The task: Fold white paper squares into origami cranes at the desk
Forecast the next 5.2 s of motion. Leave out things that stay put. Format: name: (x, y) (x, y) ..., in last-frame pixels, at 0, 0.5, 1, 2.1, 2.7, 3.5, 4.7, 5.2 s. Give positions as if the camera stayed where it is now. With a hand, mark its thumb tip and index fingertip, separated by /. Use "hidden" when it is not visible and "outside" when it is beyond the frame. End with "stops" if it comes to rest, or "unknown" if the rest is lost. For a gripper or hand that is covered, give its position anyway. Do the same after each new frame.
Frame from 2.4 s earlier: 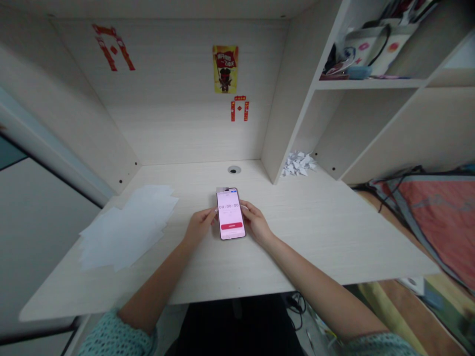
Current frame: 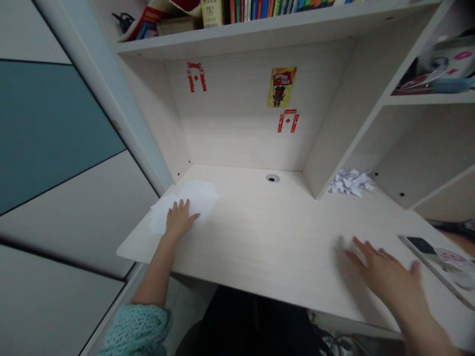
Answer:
white paper square: hidden (188, 203) (266, 205) (265, 204) (265, 208) (266, 210) (264, 207) (261, 206)
left hand: (199, 213)/(190, 201) (198, 209)/(196, 210) (254, 200)/(256, 203) (262, 208)/(260, 203) (261, 207)/(261, 201) (261, 208)/(260, 198) (257, 204)/(254, 198) (256, 204)/(252, 198)

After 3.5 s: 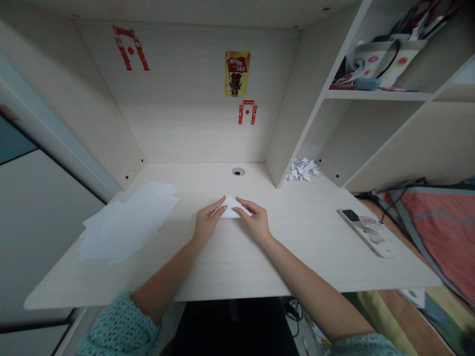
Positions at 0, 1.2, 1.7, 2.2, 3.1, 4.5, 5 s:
white paper square: (231, 209) (228, 206) (226, 205) (227, 205) (232, 206) (231, 197) (227, 198)
left hand: (226, 208)/(224, 197) (221, 204)/(218, 197) (220, 204)/(217, 197) (221, 205)/(217, 198) (233, 212)/(234, 216) (229, 208)/(230, 208) (219, 203)/(221, 203)
right hand: (236, 209)/(236, 200) (230, 210)/(234, 205) (231, 209)/(234, 218) (232, 209)/(237, 219) (244, 200)/(245, 208) (236, 207)/(235, 213) (232, 210)/(230, 216)

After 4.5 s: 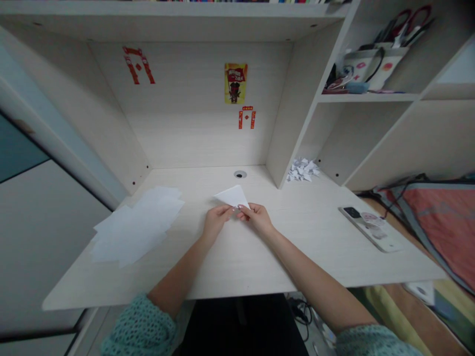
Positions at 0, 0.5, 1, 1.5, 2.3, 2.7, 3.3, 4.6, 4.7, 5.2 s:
white paper square: (235, 198) (231, 199) (231, 200) (231, 200) (234, 203) (237, 204) (229, 204) (236, 203) (235, 203) (233, 209)
left hand: (233, 208)/(234, 209) (224, 204)/(225, 204) (214, 199)/(212, 198) (202, 195)/(204, 194) (229, 209)/(229, 207) (233, 212)/(232, 210) (217, 201)/(216, 200) (230, 207)/(228, 198) stops
right hand: (241, 207)/(239, 213) (237, 210)/(235, 216) (236, 210)/(236, 218) (239, 209)/(240, 216) (241, 208)/(243, 193) (243, 205)/(243, 198) (245, 209)/(240, 205) (246, 204)/(245, 202) (246, 204)/(246, 199) (241, 209)/(239, 202)

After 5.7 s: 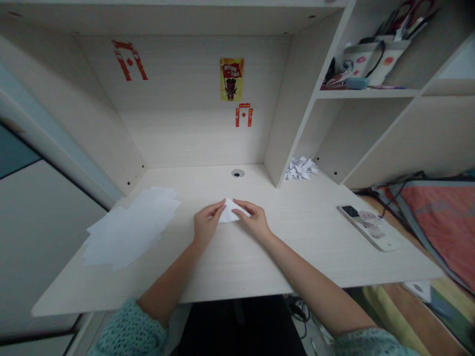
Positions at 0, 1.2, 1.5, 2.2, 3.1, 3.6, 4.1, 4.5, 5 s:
white paper square: (229, 212) (229, 213) (225, 207) (225, 207) (228, 207) (231, 197) (225, 200) (224, 203) (227, 199)
left hand: (224, 208)/(224, 201) (226, 208)/(225, 203) (218, 205)/(216, 199) (220, 204)/(217, 199) (229, 214)/(227, 215) (222, 206)/(223, 204) (223, 207)/(224, 211) (206, 198)/(206, 197) (214, 201)/(217, 200)
right hand: (235, 211)/(234, 202) (236, 210)/(233, 204) (233, 212)/(233, 203) (230, 213)/(232, 220) (264, 190)/(259, 194) (242, 204)/(242, 207) (231, 215)/(234, 216) (229, 217)/(231, 218) (232, 211)/(235, 211)

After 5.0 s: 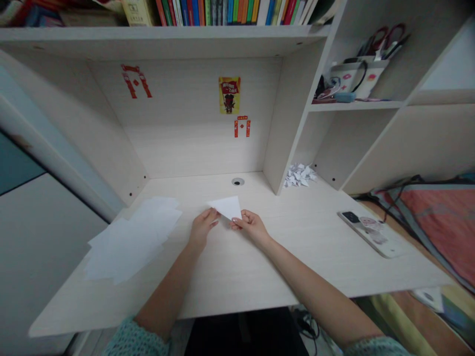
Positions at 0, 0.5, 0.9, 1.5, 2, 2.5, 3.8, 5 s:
white paper square: (229, 208) (228, 212) (228, 220) (227, 215) (233, 210) (232, 211) (233, 213) (236, 216)
left hand: (216, 210)/(219, 209) (220, 212)/(222, 215) (223, 213)/(226, 213) (222, 217)/(222, 212) (229, 222)/(222, 202) (227, 218)/(219, 210) (225, 215)/(224, 212) (236, 224)/(234, 221)
right hand: (234, 220)/(237, 219) (241, 214)/(238, 205) (234, 225)/(231, 214) (244, 219)/(235, 211) (240, 221)/(240, 216) (241, 215)/(242, 215) (245, 210)/(241, 213) (246, 209)/(244, 211)

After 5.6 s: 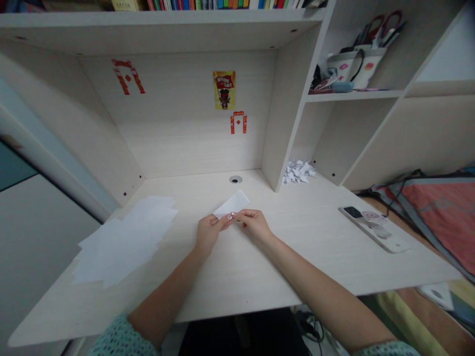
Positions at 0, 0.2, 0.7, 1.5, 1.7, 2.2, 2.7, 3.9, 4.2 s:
left hand: (231, 217)/(230, 218) (232, 217)/(231, 216) (229, 217)/(227, 213) (201, 205)/(203, 203) (207, 206)/(209, 205) (226, 217)/(227, 212) (224, 216)/(225, 216) (217, 210)/(216, 211) (213, 210)/(213, 211)
right hand: (235, 213)/(235, 219) (242, 207)/(241, 210) (241, 207)/(241, 206) (231, 219)/(231, 221) (235, 213)/(235, 215) (238, 210)/(239, 215) (227, 227)/(229, 210) (246, 207)/(245, 197) (245, 211)/(236, 207)

